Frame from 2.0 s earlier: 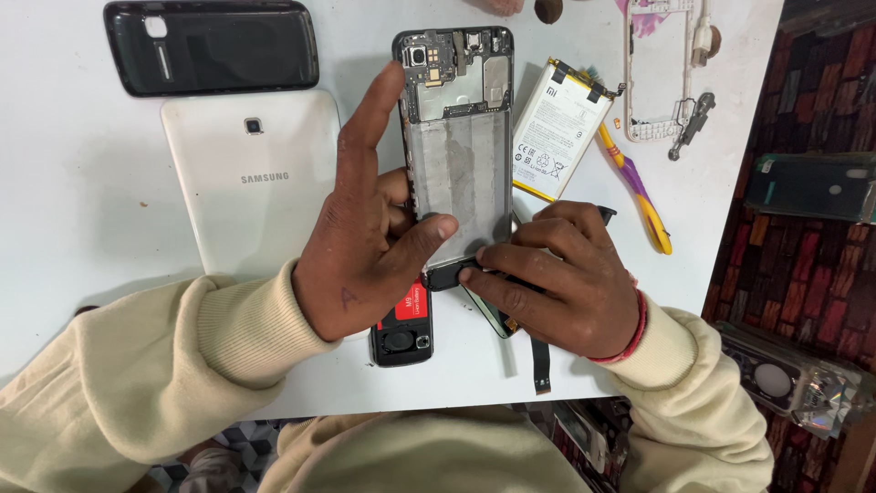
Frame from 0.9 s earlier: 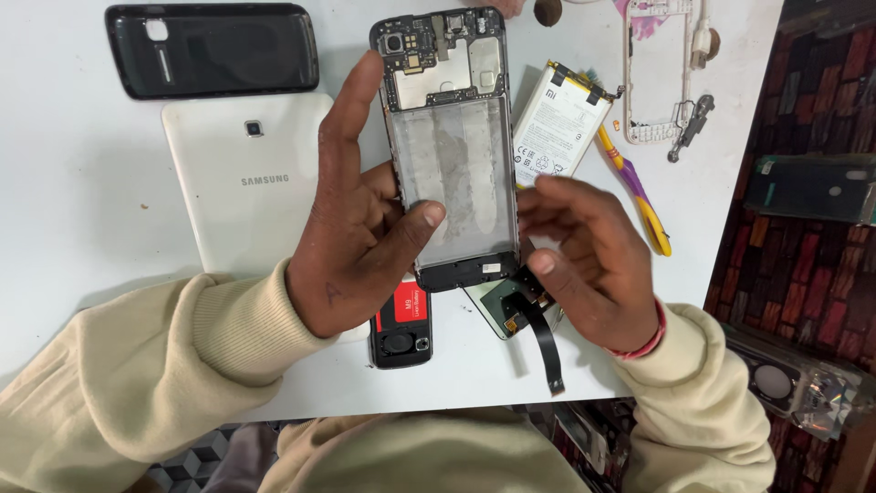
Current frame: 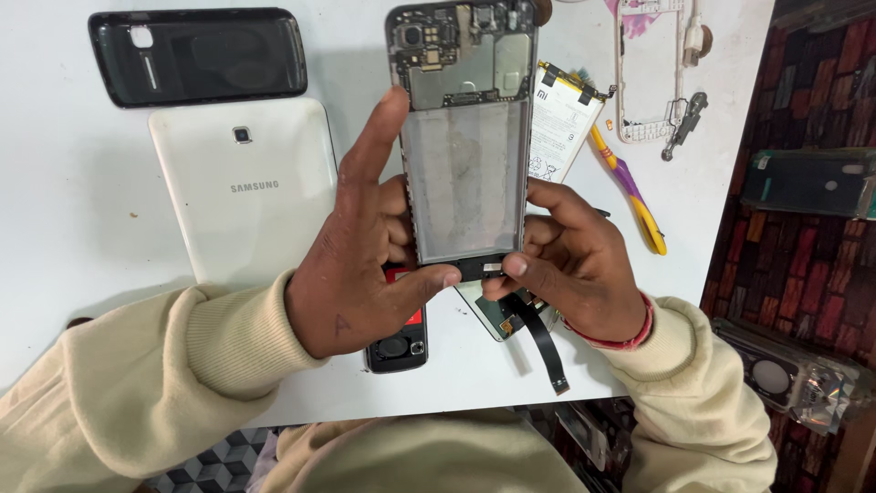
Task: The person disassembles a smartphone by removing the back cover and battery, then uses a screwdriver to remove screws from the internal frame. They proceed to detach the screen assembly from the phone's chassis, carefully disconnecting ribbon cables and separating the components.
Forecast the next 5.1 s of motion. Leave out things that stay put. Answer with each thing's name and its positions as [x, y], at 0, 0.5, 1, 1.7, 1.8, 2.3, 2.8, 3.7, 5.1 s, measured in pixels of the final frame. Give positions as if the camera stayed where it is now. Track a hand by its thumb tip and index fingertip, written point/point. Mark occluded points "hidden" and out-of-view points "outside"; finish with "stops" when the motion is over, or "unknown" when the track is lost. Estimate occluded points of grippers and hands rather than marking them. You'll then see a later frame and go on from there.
smartphone chassis with circuit board: [464, 148] [475, 158] [520, 169] [524, 219] [504, 214] [504, 205] [511, 231] [515, 243] [513, 245]
small black speaker cover: [472, 268] [469, 272] [474, 281] [467, 274] [475, 278] [466, 296] [461, 311] stops
left hand: [451, 272]/[387, 103] [449, 268]/[384, 95] [464, 293]/[406, 129] [460, 295]/[437, 260] [458, 281]/[430, 261] [458, 277]/[453, 155] [444, 299]/[473, 179] [447, 306]/[480, 205] [456, 300]/[492, 203]
right hand: [514, 257]/[506, 188] [503, 260]/[498, 215] [512, 266]/[524, 221] [487, 286]/[499, 239] [485, 285]/[497, 232] [515, 247]/[564, 153] [536, 214]/[568, 189] [583, 181]/[601, 164] [597, 201]/[620, 190]

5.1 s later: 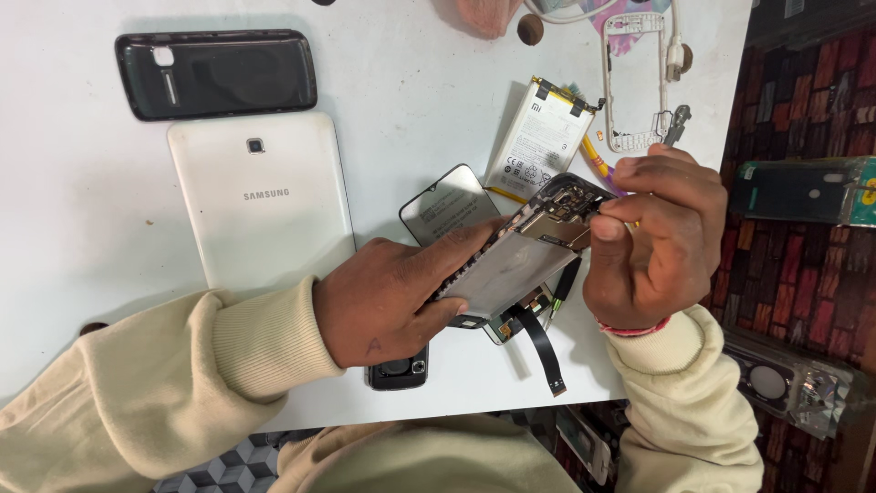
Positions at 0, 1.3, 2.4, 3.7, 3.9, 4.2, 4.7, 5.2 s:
smartphone chassis with circuit board: [515, 255] [521, 257] [510, 243] [438, 147] [442, 149] [444, 154] [455, 161] [458, 163]
small black speaker cover: [464, 322] [465, 323] [463, 322] [465, 260] [466, 262] [464, 266] stops
left hand: [459, 309]/[494, 214] [457, 312]/[496, 214] [449, 308]/[479, 205] [438, 236]/[394, 117] [438, 236]/[394, 117] [431, 239]/[394, 128] [435, 242]/[409, 126] [439, 242]/[408, 123]
right hand: [596, 212]/[618, 201] [594, 209]/[618, 185] [532, 253]/[554, 177] [539, 222]/[553, 227] [562, 199]/[567, 195] [543, 193]/[561, 147] [525, 203]/[534, 165] [501, 281]/[529, 223]

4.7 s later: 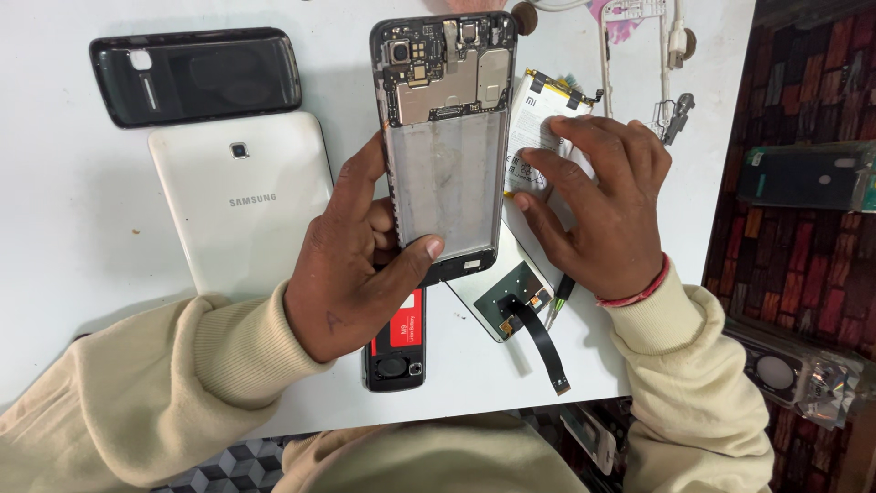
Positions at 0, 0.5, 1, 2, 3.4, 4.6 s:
smartphone chassis with circuit board: [443, 156] [447, 158] [456, 166] [465, 171] [461, 163] [482, 175]
small black speaker cover: [454, 267] [457, 269] [449, 280] [446, 285] [446, 281] [464, 279]
left hand: [426, 239]/[395, 122] [430, 239]/[394, 119] [435, 250]/[400, 119] [439, 256]/[419, 132] [436, 252]/[408, 127] [443, 280]/[417, 134]
right hand: [518, 196]/[526, 158] [493, 277]/[520, 217] [475, 277]/[462, 268] [461, 288]/[459, 259] [460, 287]/[459, 258] [484, 277]/[557, 172]

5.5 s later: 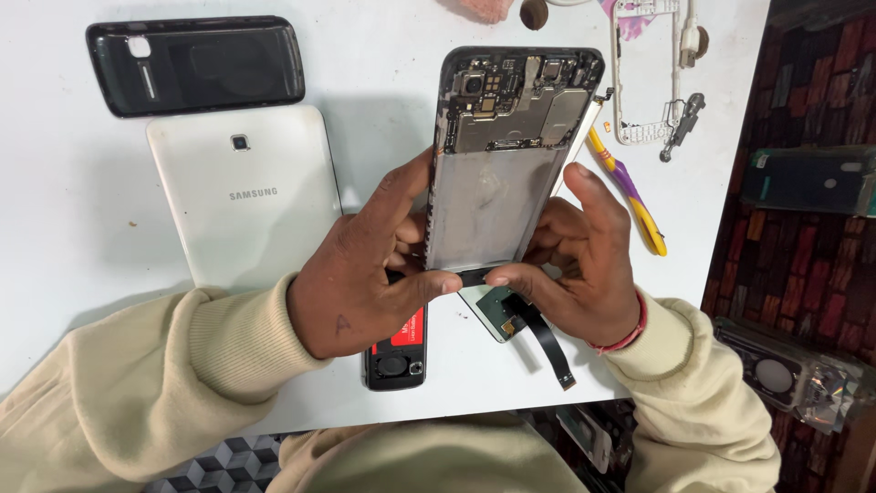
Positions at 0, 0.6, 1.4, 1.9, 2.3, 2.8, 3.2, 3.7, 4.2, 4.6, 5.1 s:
smartphone chassis with circuit board: [498, 175] [504, 175] [427, 198] [460, 176] [477, 191] [497, 233] [502, 250] [516, 259] [505, 244] [462, 208] [468, 217]
small black speaker cover: [472, 277] [474, 273] [489, 294] [568, 216] [580, 211] hidden hidden hidden hidden [555, 203] [545, 201]
left hand: [462, 280]/[441, 144] [455, 272]/[443, 145] [384, 182]/[377, 168] [387, 196]/[381, 187] [397, 187]/[386, 141] [433, 271]/[415, 254] [443, 296]/[411, 296] [444, 301]/[424, 320] [432, 278]/[402, 252] [404, 241]/[343, 150] [425, 253]/[376, 210]
right hand: [498, 277]/[572, 173] [506, 270]/[587, 152] [524, 285]/[519, 190] [551, 225]/[558, 157] [571, 219]/[580, 153] [593, 213]/[621, 217] [584, 260]/[653, 266] [587, 250]/[659, 263] [591, 225]/[639, 200] [564, 201]/[588, 149] [539, 206]/[558, 148]

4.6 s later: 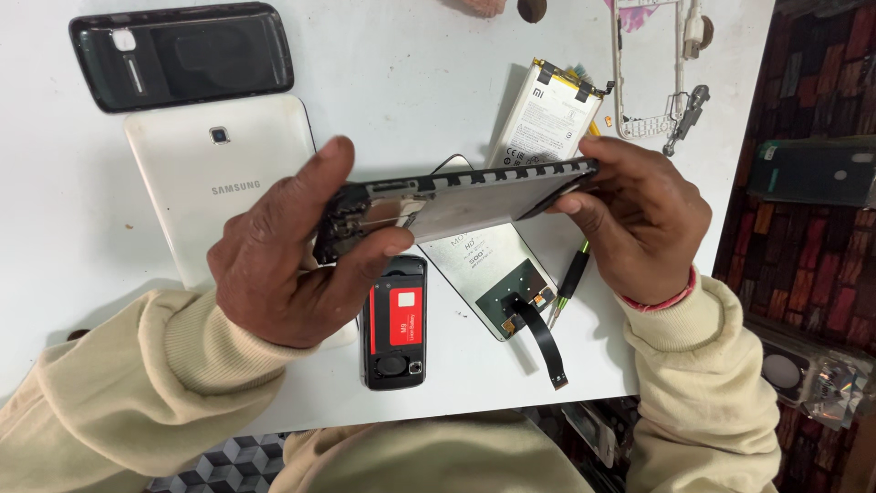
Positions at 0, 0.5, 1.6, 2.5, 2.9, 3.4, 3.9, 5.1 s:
smartphone chassis with circuit board: [458, 204] [465, 214] [467, 216] [407, 191] [408, 198] [411, 201] stops
small black speaker cover: [554, 199] [544, 196] [523, 211] [482, 263] [480, 268] [575, 238] [552, 239] hidden
left hand: [399, 239]/[332, 147] [420, 252]/[366, 209] [436, 256]/[398, 201] [384, 152]/[360, 66] [383, 150]/[370, 73] [381, 150]/[368, 74] [383, 149]/[377, 72] [388, 154]/[386, 75]
right hand: [565, 196]/[589, 142] [540, 201]/[559, 140] [543, 204]/[564, 132] [503, 286]/[488, 270] [508, 301]/[489, 278] [578, 242]/[579, 226] [511, 278]/[509, 264] [503, 285]/[493, 263]

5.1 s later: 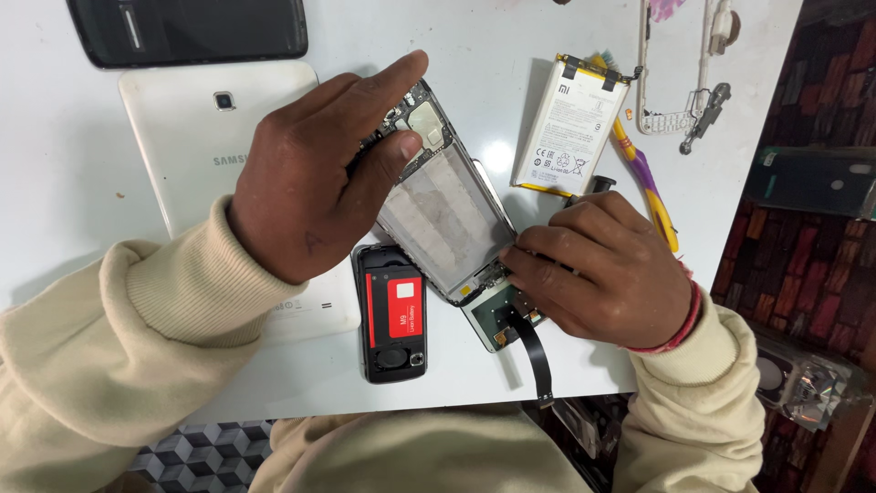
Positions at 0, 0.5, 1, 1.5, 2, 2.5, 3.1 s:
smartphone chassis with circuit board: [433, 196] [433, 197] [433, 197] [432, 200] [430, 196] [421, 184] [417, 180]
phone display panel with ribbon cable: [493, 305] [493, 305] [493, 305] [493, 305] [490, 302] [488, 291] [512, 289]
left hand: [410, 138]/[414, 55] [411, 137]/[415, 58] [411, 139]/[415, 60] [410, 139]/[415, 60] [401, 133]/[404, 57] [387, 116]/[387, 47] [380, 98]/[369, 30]
right hand: [513, 280]/[505, 257] [517, 285]/[497, 268] [511, 289]/[490, 270] [505, 287]/[491, 272] [561, 326]/[523, 329] [537, 344]/[537, 329] [619, 352]/[605, 346]

